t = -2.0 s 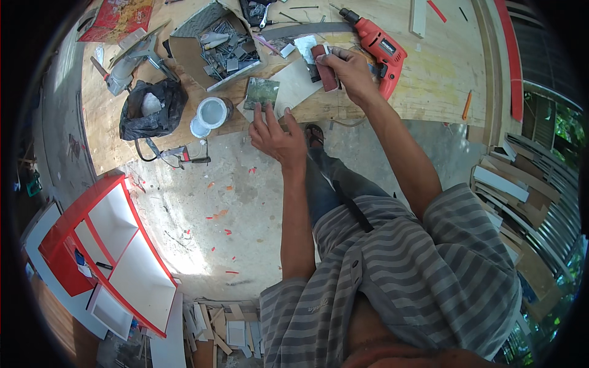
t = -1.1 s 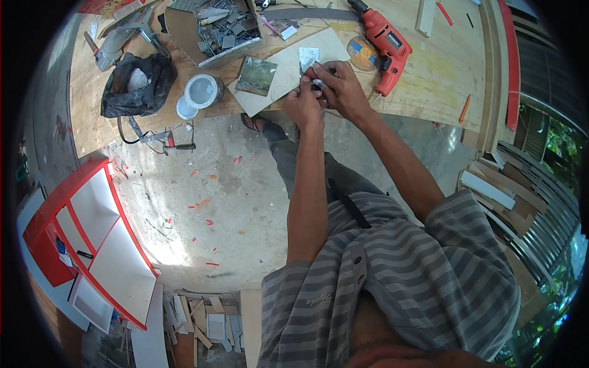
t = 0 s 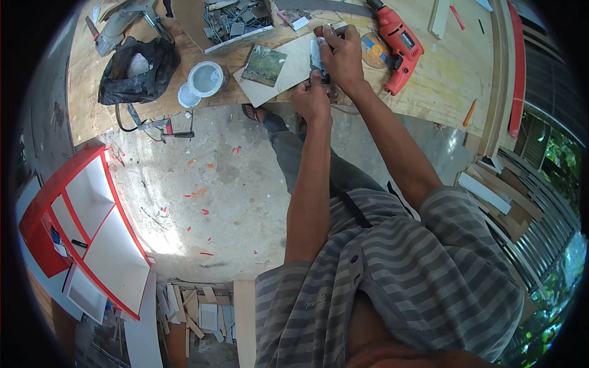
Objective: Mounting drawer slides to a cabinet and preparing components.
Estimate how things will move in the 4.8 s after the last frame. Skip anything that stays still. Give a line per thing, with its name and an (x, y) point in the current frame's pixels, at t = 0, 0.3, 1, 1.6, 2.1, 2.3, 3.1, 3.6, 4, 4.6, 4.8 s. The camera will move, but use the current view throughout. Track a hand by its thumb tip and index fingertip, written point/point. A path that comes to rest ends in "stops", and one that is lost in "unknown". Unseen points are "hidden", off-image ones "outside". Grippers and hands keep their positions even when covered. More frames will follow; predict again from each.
red-brown and white sanding block: (331, 35) (327, 41) (343, 52) (327, 38) (386, 56) (433, 85) (428, 88) stops
narrow metal putty scraper with black grip: (317, 60) (316, 61) (309, 54) (312, 58) (311, 60) (284, 82) (264, 125) (307, 66) (306, 57) (303, 54) (307, 57)
wide stained metal putty scraper: (264, 65) (264, 65) (264, 65) (264, 65) (264, 65) (264, 65) (262, 61) (327, 54) (319, 40) hidden hidden
left hand: (316, 72)/(322, 82) (314, 72)/(321, 81) (307, 71)/(305, 66) (314, 85)/(312, 70) (311, 90)/(308, 78) (288, 102)/(286, 97) (257, 139)/(258, 139) (306, 75)/(308, 77) (308, 66)/(309, 69) (307, 66)/(314, 72) (307, 67)/(315, 73)
right hand: (327, 48)/(326, 33) (322, 59)/(317, 43) (340, 54)/(346, 41) (320, 58)/(316, 39) (382, 52)/(390, 41) (430, 81)/(439, 74) (266, 82)/(262, 66) (335, 68)/(330, 57) (323, 52)/(314, 34) (312, 63)/(305, 52) (318, 72)/(310, 62)

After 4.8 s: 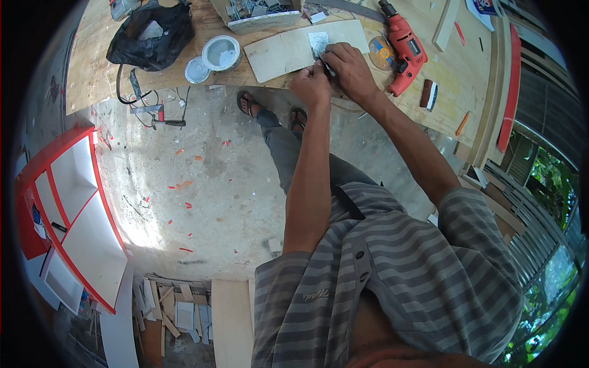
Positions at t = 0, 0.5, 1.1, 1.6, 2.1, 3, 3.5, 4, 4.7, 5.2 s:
right hand: (328, 65)/(322, 54) (325, 66)/(322, 56) (325, 65)/(323, 56) (329, 52)/(328, 44) (332, 74)/(331, 67) (333, 57)/(332, 52) (329, 68)/(327, 61) (326, 65)/(323, 57) (324, 55)/(318, 44) (324, 57)/(319, 47)

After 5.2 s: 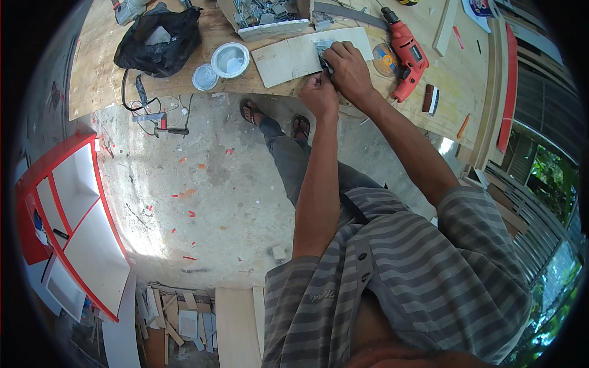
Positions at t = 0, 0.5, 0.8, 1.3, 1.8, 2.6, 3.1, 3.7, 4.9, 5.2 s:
narrow metal putty scraper with black grip: (323, 56) (327, 59) (328, 60) (317, 67) (323, 60) (321, 59) (324, 56) (325, 59) (320, 65) (284, 91)
wide stained metal putty scraper: hidden hidden hidden (358, 37) (337, 68) hidden hidden hidden hidden (325, 68)
left hand: (323, 71)/(327, 74) (326, 72)/(330, 78) (326, 71)/(331, 77) (321, 69)/(317, 66) (334, 84)/(328, 83) (329, 71)/(336, 77) (331, 70)/(337, 78) (330, 74)/(337, 79) (323, 76)/(326, 82) (293, 105)/(297, 102)
right hand: (329, 65)/(324, 55) (332, 63)/(330, 54) (336, 67)/(335, 58) (358, 43)/(353, 32) (339, 73)/(335, 60) (338, 65)/(331, 52) (334, 61)/(330, 54) (334, 67)/(330, 60) (328, 57)/(325, 49) (328, 76)/(329, 66)

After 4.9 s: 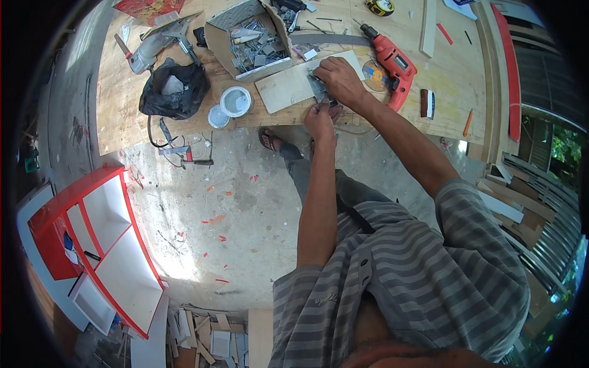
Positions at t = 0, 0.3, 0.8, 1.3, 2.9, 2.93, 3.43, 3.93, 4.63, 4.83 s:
narrow metal putty scraper with black grip: (318, 89) (290, 119) (304, 141) (296, 159) (322, 100) (325, 100) (321, 91) (329, 89) (328, 105) (322, 93)
wide stained metal putty scraper: hidden (322, 92) (299, 128) (276, 181) (312, 85) (316, 85) (314, 87) (318, 86) (321, 85) (316, 84)
left hand: (323, 99)/(327, 104) (298, 130)/(302, 127) (303, 148)/(309, 146) (277, 189)/(267, 191) (313, 91)/(316, 94) (314, 91)/(318, 94) (318, 91)/(322, 93) stops
right hand: (323, 81)/(319, 75) (326, 99)/(324, 90) (319, 159)/(310, 145) (302, 156)/(295, 153) (330, 104)/(322, 91) (330, 103)/(321, 90) (326, 96)/(315, 83) (333, 97)/(327, 81) (334, 101)/(323, 88) (327, 95)/(315, 81)

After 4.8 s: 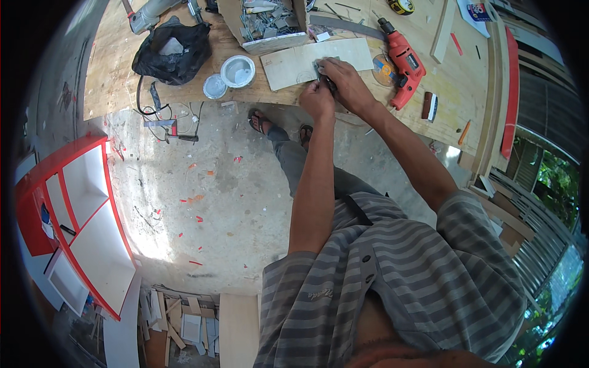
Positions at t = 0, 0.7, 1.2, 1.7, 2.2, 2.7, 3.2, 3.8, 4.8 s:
narrow metal putty scraper with black grip: (327, 79) (354, 72) (333, 74) (332, 74) (331, 78) (330, 74) (331, 68) (330, 73) (314, 111)
wide stained metal putty scraper: (320, 70) (331, 74) (318, 70) (318, 69) (321, 70) (317, 67) (319, 66) (318, 68) (318, 72)
left hand: (322, 78)/(328, 83) (330, 82)/(329, 64) (324, 75)/(327, 87) (321, 73)/(323, 78) (322, 72)/(323, 80) (323, 72)/(324, 76) (325, 72)/(327, 76) (325, 72)/(328, 77) (319, 77)/(322, 80)
right hand: (330, 82)/(321, 66) (360, 80)/(358, 61) (341, 88)/(335, 68) (334, 87)/(336, 73) (336, 88)/(334, 70) (332, 82)/(327, 67) (332, 73)/(328, 57) (331, 77)/(325, 62) (329, 68)/(321, 58)

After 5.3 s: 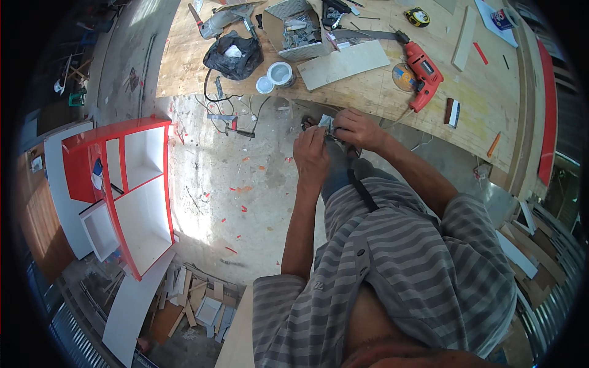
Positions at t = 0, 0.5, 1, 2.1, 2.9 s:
narrow metal putty scraper with black grip: (329, 126) (312, 137) (287, 156) (281, 153) (273, 127)
wide stained metal putty scraper: (316, 118) (277, 165) (273, 171) (268, 163) (250, 123)
left hand: (321, 138)/(324, 129) (265, 167)/(271, 166) (264, 176)/(266, 173) (256, 168)/(263, 175) (233, 121)/(241, 116)
right hand: (343, 136)/(338, 131) (313, 143)/(315, 139) (292, 158)/(295, 155) (291, 151)/(289, 143) (284, 122)/(284, 117)

